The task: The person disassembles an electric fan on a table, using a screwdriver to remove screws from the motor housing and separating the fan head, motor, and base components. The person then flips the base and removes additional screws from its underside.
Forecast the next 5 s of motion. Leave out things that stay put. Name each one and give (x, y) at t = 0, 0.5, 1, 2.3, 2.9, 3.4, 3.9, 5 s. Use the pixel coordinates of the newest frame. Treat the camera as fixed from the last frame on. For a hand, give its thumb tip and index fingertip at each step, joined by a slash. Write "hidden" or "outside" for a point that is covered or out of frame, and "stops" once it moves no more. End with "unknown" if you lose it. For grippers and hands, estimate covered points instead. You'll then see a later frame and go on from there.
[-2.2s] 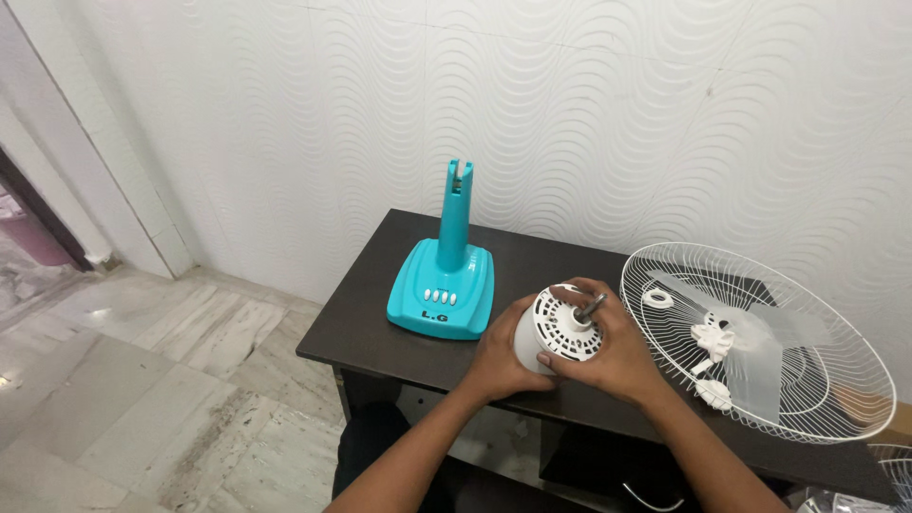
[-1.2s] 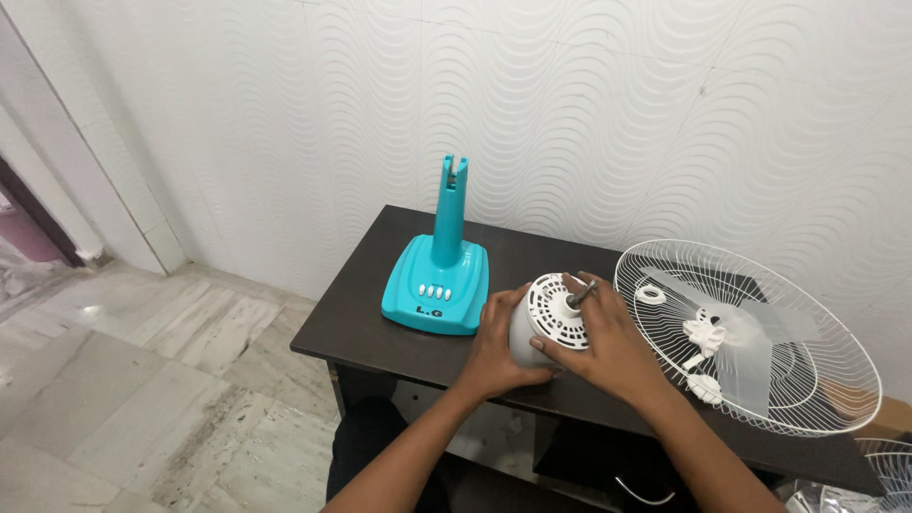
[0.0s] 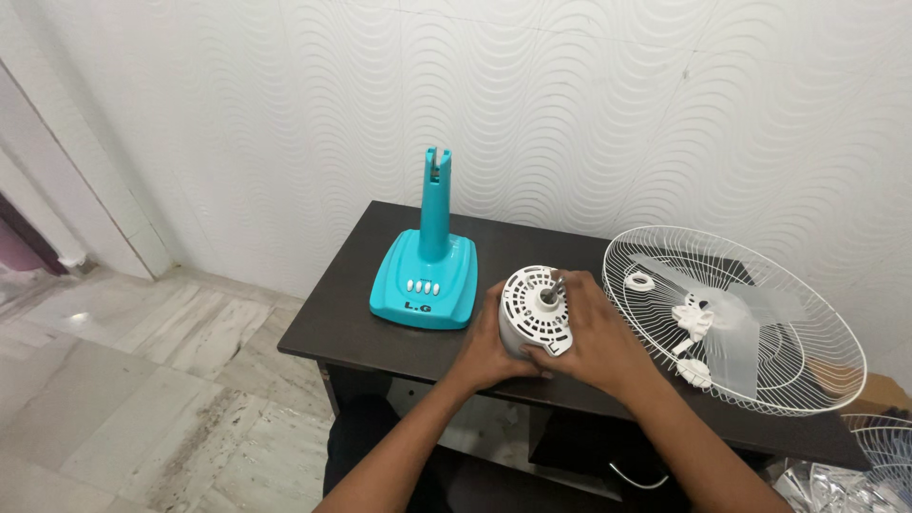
left hand: (547, 371)/(513, 283) (543, 362)/(516, 286) (541, 363)/(518, 287) (523, 337)/(508, 269) (506, 315)/(509, 277) (506, 300)/(512, 272) stops
right hand: (525, 350)/(556, 274) (525, 360)/(554, 279) (526, 364)/(551, 278) (558, 325)/(563, 290) (530, 317)/(534, 271) (517, 298)/(519, 254) (514, 305)/(514, 252) (511, 299)/(510, 269)

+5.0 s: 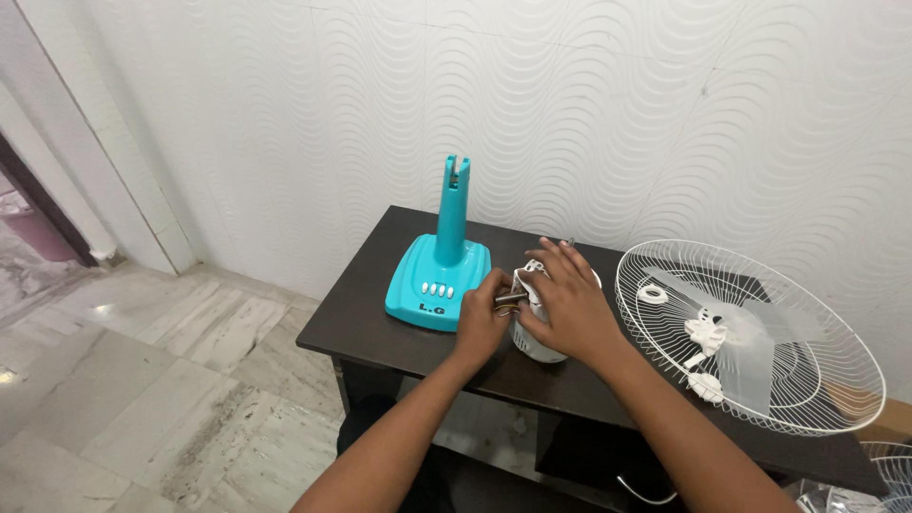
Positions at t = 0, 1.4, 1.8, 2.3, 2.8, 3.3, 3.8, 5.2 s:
yellow-handled screwdriver: (607, 352) (607, 352) (607, 352) (605, 346) (604, 341) (602, 336) (604, 351) (586, 336)
left hand: (516, 305)/(511, 287) (517, 299)/(524, 276) (547, 349)/(525, 279) (540, 364)/(507, 288) (535, 376)/(526, 274) (541, 362)/(536, 294) stops
right hand: (522, 306)/(522, 276) (540, 312)/(555, 253) (538, 320)/(556, 256) (571, 305)/(582, 270) (560, 343)/(564, 286) (593, 346)/(588, 311) (608, 363)/(617, 356) (573, 343)/(573, 329)

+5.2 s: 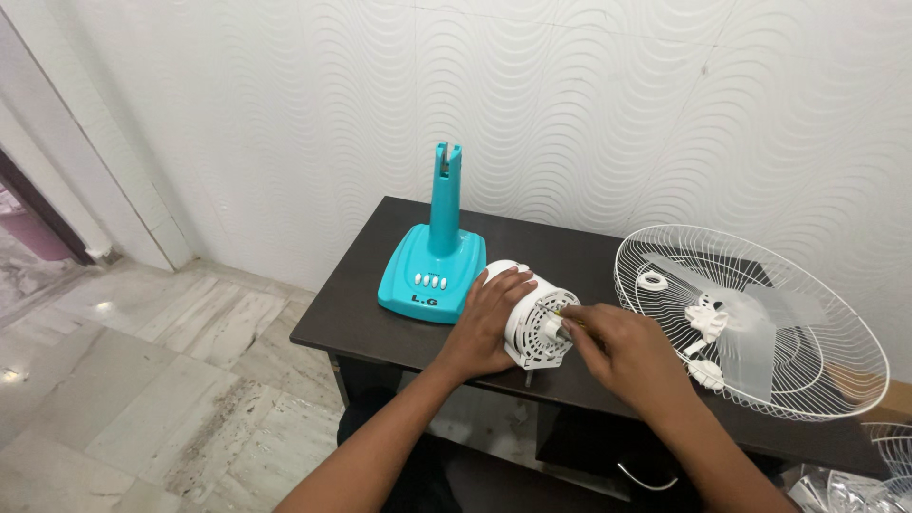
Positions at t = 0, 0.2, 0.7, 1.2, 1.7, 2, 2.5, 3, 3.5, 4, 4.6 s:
white fan motor housing: (529, 313) (528, 313) (529, 317) (546, 321) (542, 299) (540, 300) (545, 299) (549, 301) (556, 316) stops
yellow-handled screwdriver: (577, 322) (582, 320) (611, 271) (590, 280) (565, 237) (557, 238) (563, 237) (579, 244) (596, 252) (568, 249) (568, 258)
left hand: (535, 349)/(533, 283) (534, 350)/(534, 282) (537, 355)/(532, 284) (551, 360)/(545, 282) (544, 341)/(526, 261) (544, 335)/(528, 258) (541, 330)/(530, 258) (518, 297)/(520, 270) (535, 323)/(533, 284) (522, 305)/(528, 281) (541, 323)/(531, 277)
right hand: (566, 330)/(565, 316) (563, 319)/(564, 310) (626, 317)/(590, 288) (542, 368)/(567, 270) (522, 286)/(537, 243) (524, 278)/(535, 246) (531, 268)/(545, 244) (550, 279)/(565, 242) (553, 317)/(568, 262) (541, 320)/(549, 254) (538, 334)/(548, 268)

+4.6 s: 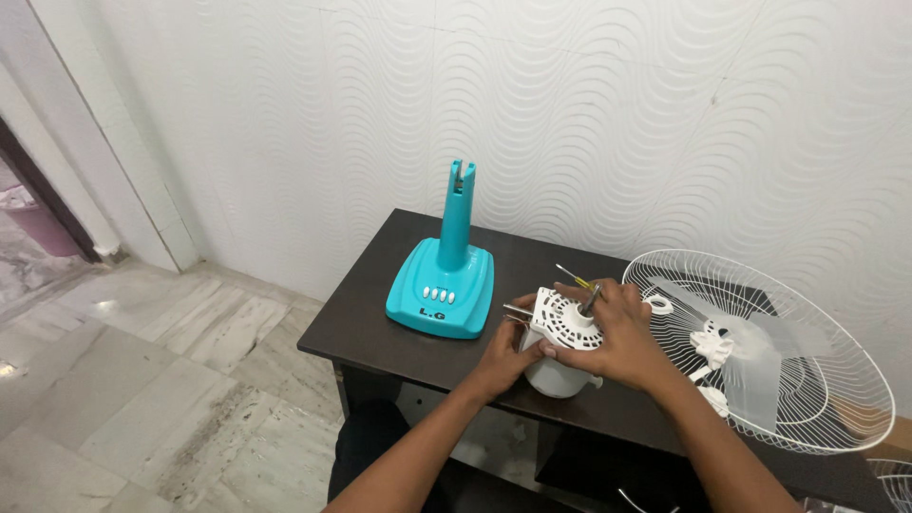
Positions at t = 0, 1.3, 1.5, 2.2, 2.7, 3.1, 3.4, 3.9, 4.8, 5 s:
yellow-handled screwdriver: (581, 282) (566, 299) (558, 292) (555, 287) (581, 287) (594, 292) (623, 315) (622, 316) (654, 316) (701, 310)
left hand: (551, 345)/(541, 298) (565, 388)/(535, 304) (561, 395)/(532, 303) (557, 391)/(537, 301) (558, 383)/(521, 295) (584, 388)/(497, 293) (587, 388)/(549, 295) (569, 385)/(563, 294) (584, 365)/(550, 299) (568, 368)/(542, 303)
right hand: (549, 358)/(559, 290) (553, 365)/(545, 311) (545, 367)/(541, 312) (538, 343)/(532, 312) (577, 335)/(564, 292) (597, 306)/(585, 296) (611, 326)/(595, 310) (580, 375)/(594, 321) (639, 340)/(650, 296) (680, 314)/(657, 306)

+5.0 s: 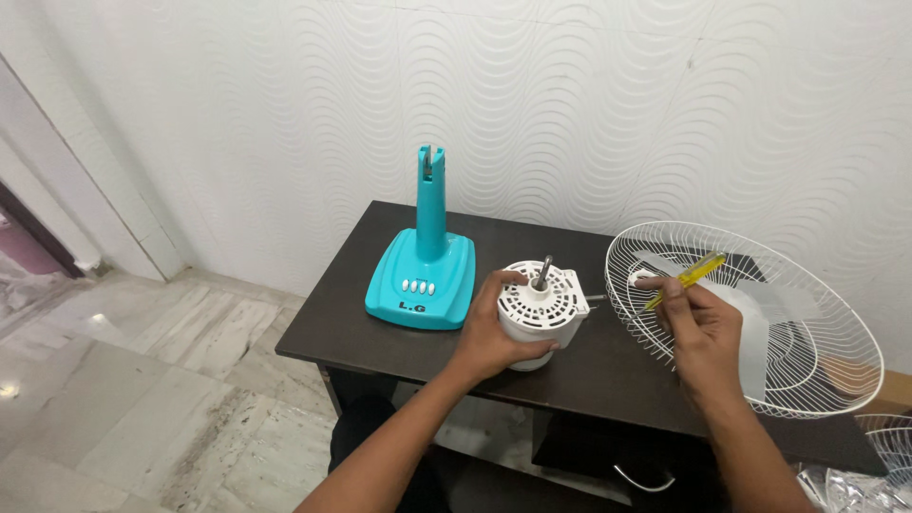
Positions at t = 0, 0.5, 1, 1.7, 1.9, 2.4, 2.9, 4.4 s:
yellow-handled screwdriver: (687, 278) (670, 253) (640, 278) (625, 251) (622, 249) (623, 245) (602, 249) (621, 299)
left hand: (554, 346)/(525, 283) (559, 359)/(534, 289) (558, 355)/(534, 288) (560, 344)/(536, 279) (557, 344)/(538, 281) (553, 339)/(530, 278) (551, 340)/(532, 278) (549, 371)/(530, 309)
right hand: (665, 284)/(643, 277) (667, 251)/(653, 270) (663, 247)/(641, 299) (646, 217)/(628, 268) (642, 213)/(625, 263) (651, 217)/(622, 262) (620, 212)/(605, 261) (582, 298)/(573, 298)

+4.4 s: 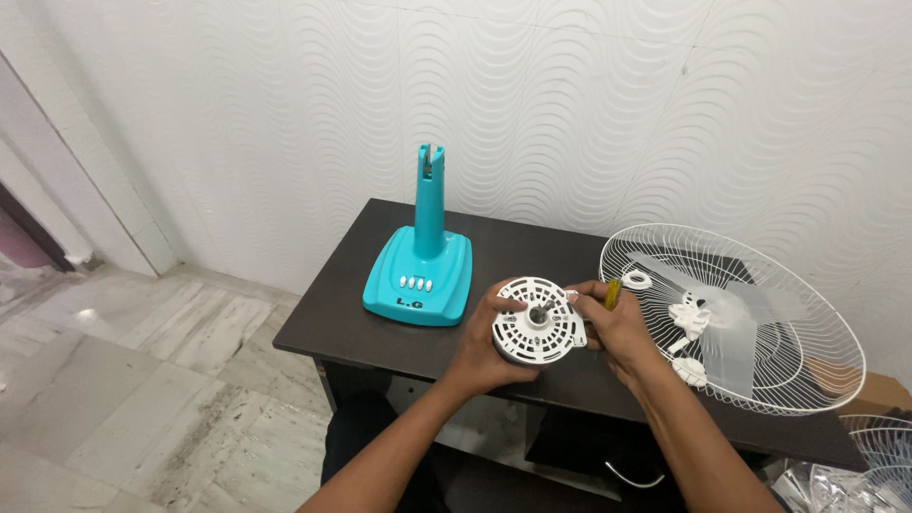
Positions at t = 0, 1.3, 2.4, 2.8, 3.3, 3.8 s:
white fan motor housing: (537, 322) (538, 307) (541, 312) (544, 318) (588, 310) (618, 240)
yellow-handled screwdriver: (611, 298) (568, 307) (574, 324) (602, 335) (605, 366) (665, 267)
left hand: (541, 367)/(523, 307) (545, 357)/(491, 246) (533, 366)/(513, 282) (533, 366)/(493, 266) (520, 365)/(501, 287) (511, 331)/(500, 293)
right hand: (573, 297)/(565, 297) (551, 365)/(547, 267) (541, 355)/(561, 264) (563, 340)/(594, 285) (643, 322)/(591, 332) (610, 264)/(665, 213)

